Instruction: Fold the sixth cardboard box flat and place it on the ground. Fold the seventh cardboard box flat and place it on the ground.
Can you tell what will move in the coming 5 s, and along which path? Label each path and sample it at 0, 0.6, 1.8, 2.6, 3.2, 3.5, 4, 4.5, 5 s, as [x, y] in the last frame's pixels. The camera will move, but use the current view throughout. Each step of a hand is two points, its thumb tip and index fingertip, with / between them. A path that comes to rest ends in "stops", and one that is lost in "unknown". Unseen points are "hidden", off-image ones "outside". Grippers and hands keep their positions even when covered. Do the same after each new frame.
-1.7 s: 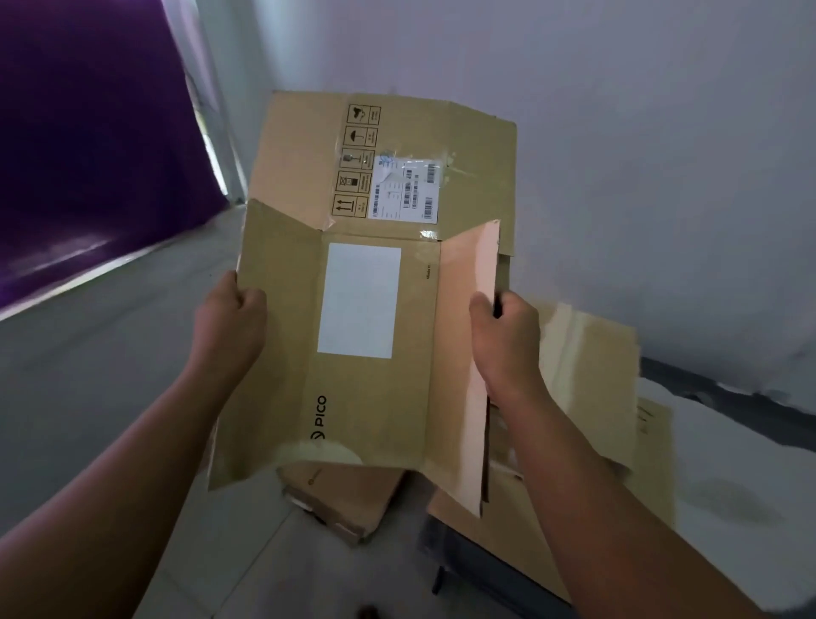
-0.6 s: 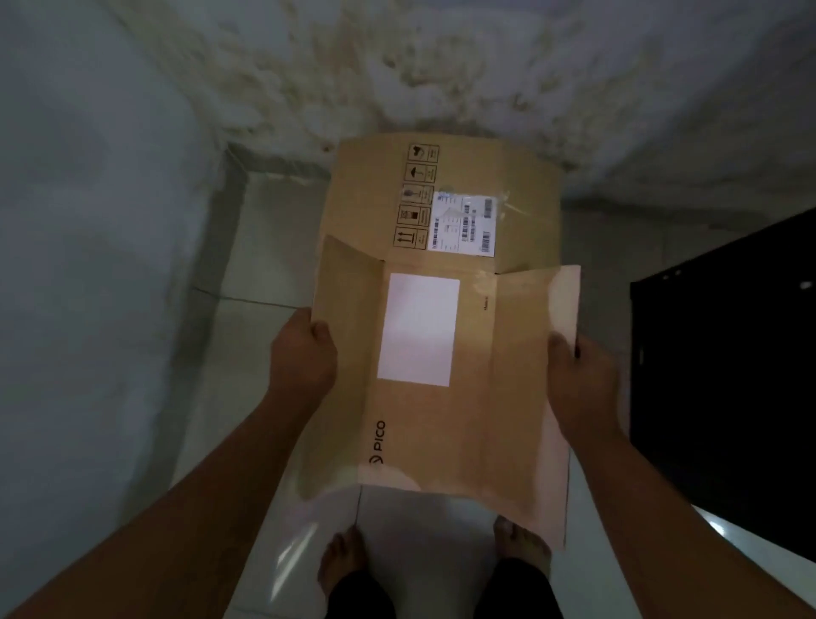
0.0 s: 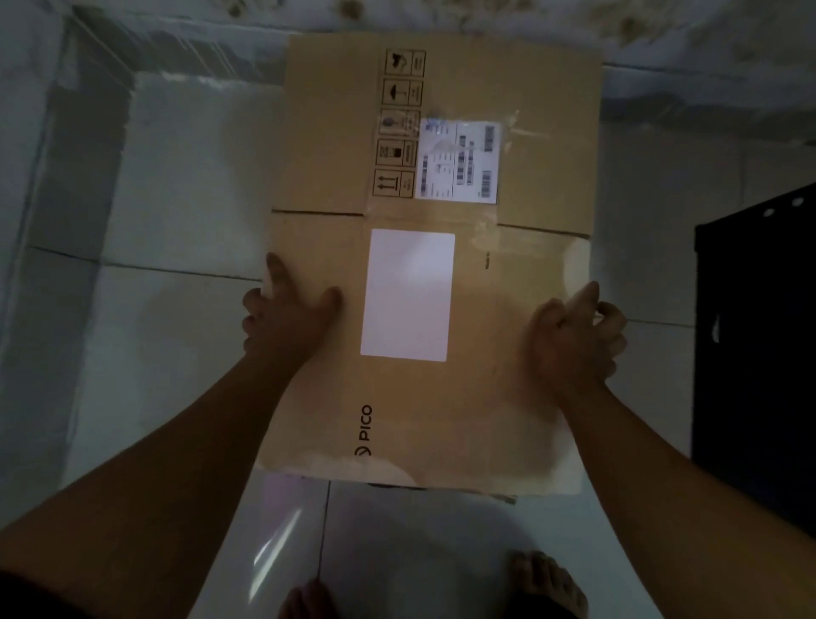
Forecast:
cardboard box with blank white label: [431, 268] [493, 274] stops
left hand: [337, 289]/[263, 255] [417, 258]/[358, 196] unknown
right hand: [558, 302]/[598, 285] [618, 334]/[660, 269] unknown

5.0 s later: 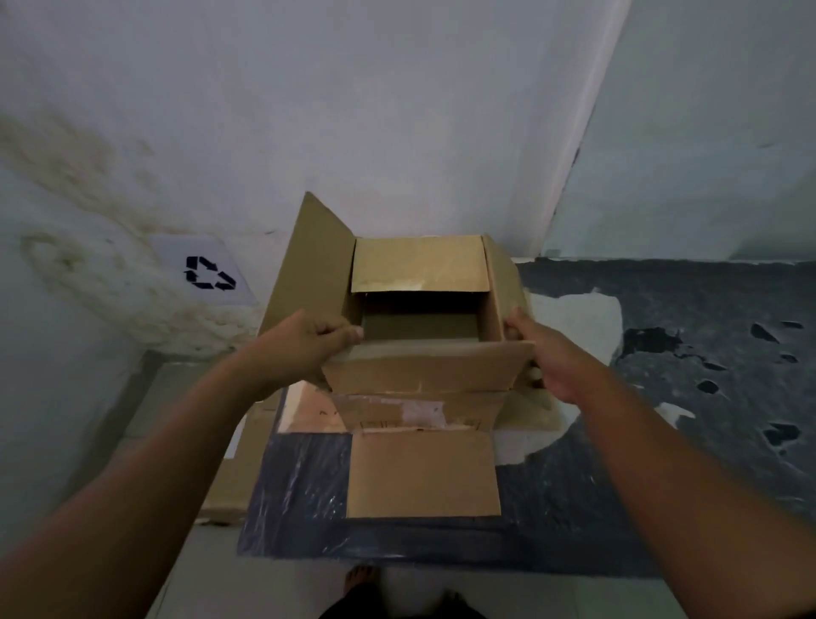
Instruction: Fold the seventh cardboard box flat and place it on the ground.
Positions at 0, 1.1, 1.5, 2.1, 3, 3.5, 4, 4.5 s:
cardboard box with handwritten numbers: [414, 351] [435, 344] [444, 351] [435, 365] [417, 357] [415, 353] [412, 343] [406, 363]
left hand: [364, 326]/[364, 351] [379, 348]/[383, 347] [414, 388]/[420, 382] [411, 346]/[431, 328] [319, 292]/[314, 316] [326, 256]/[322, 283] [328, 206]/[338, 233] [377, 231]/[376, 243]
right hand: [505, 299]/[498, 323] [497, 390]/[496, 363] [515, 337]/[537, 358] [511, 369]/[567, 335] [534, 347]/[558, 339] [539, 308]/[565, 302] [487, 289]/[475, 306] [421, 345]/[413, 337]

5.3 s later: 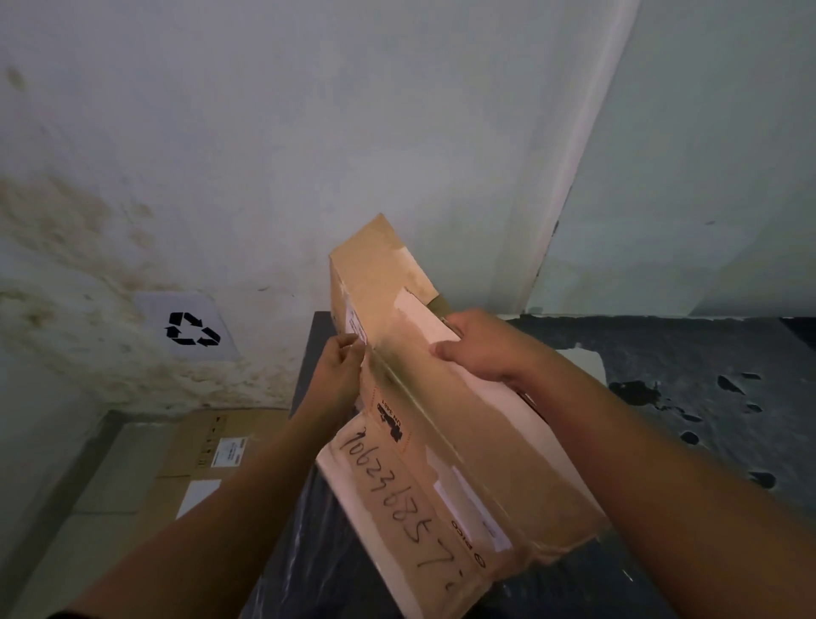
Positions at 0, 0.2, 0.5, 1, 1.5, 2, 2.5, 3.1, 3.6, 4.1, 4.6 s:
cardboard box with handwritten numbers: [427, 415] [417, 393] [380, 353] [437, 434] [454, 449] [452, 448] [453, 452] [360, 426] [65, 453] [91, 446] [168, 479]
left hand: [362, 341]/[363, 341] [354, 315]/[348, 310] [348, 264]/[337, 240] [456, 384]/[440, 353] [474, 470]/[460, 431] [413, 478]/[373, 442] [369, 463]/[360, 463] [241, 434]/[239, 431] outside outside [103, 486]/[107, 491]
right hand: [429, 346]/[433, 344] [432, 312]/[429, 313] [454, 283]/[447, 278] [520, 372]/[513, 368] [536, 447]/[550, 427] [503, 479]/[533, 438] [535, 454]/[555, 436] [455, 387]/[454, 377] [206, 402]/[219, 398] [176, 426]/[175, 428] [221, 475]/[227, 475]

